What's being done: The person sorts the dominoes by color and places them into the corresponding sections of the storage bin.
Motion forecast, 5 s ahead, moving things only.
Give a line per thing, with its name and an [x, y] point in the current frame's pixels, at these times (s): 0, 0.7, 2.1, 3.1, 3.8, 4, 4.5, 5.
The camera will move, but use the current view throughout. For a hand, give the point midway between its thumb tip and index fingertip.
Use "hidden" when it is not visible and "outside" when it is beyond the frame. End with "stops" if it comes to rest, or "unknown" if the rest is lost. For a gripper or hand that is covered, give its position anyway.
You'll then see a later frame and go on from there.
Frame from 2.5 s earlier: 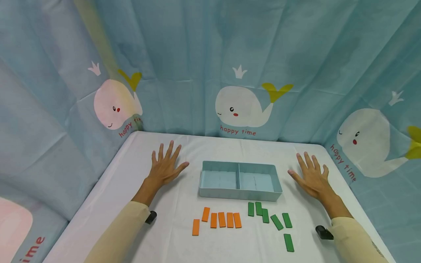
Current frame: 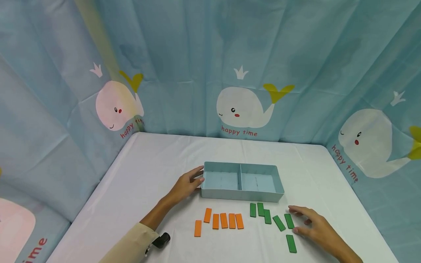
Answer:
green domino: [289, 221] [288, 219] [277, 196] [257, 188] [246, 185] [243, 184] [236, 183] [229, 182]
right hand: [287, 220] [285, 219] [275, 198] [254, 191] [244, 188] [240, 188] [232, 186] [224, 186]

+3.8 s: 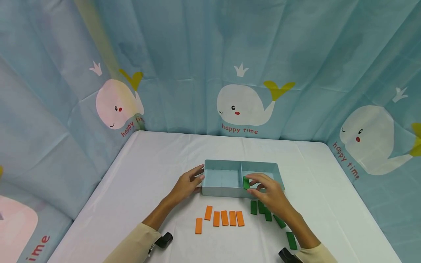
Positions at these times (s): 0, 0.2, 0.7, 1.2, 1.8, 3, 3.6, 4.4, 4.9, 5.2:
green domino: [246, 183] [244, 182] [236, 180] [229, 180] [224, 179] [217, 176] [213, 177] [209, 178] stops
right hand: [244, 186] [241, 186] [232, 184] [225, 183] [220, 182] [213, 176] [208, 175] [203, 175] stops

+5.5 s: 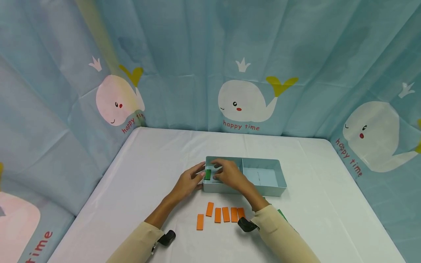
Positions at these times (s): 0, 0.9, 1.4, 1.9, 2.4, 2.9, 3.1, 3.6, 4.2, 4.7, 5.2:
right hand: [208, 171] [222, 173] [233, 181] [241, 189] [254, 194] [266, 199] [270, 202] [279, 210] [288, 227] [291, 235] [290, 237]

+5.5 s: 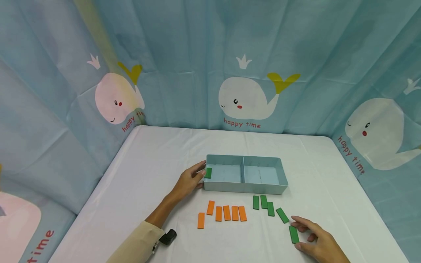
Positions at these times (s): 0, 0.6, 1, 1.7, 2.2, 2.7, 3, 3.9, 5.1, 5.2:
green domino: [294, 235] [292, 227] [288, 220] [277, 206] [270, 201] [266, 194] [262, 191] [250, 183] [238, 176] [237, 175]
right hand: [291, 235] [287, 226] [284, 219] [274, 208] [267, 203] [263, 195] [259, 193] [246, 186] [233, 177] [232, 177]

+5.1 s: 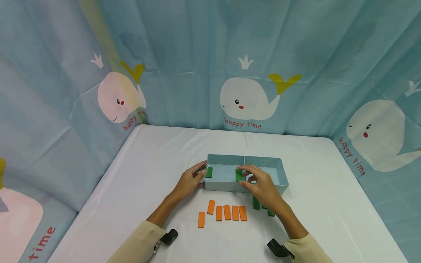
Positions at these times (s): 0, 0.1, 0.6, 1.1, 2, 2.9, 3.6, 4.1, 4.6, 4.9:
green domino: [239, 175] [238, 175] [234, 173] [229, 170] [222, 171] [215, 172] stops
right hand: [234, 177] [233, 177] [228, 175] [225, 172] [216, 171] [210, 171] [212, 169] [217, 170] [225, 172] [230, 176]

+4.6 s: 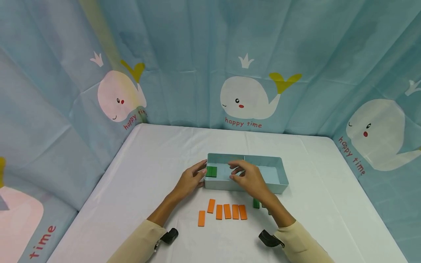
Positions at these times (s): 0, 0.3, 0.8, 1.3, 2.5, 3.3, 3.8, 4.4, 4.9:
right hand: [225, 171] [230, 175] [240, 183] [250, 191] [271, 206] [281, 219] [282, 220] [281, 215] [280, 212]

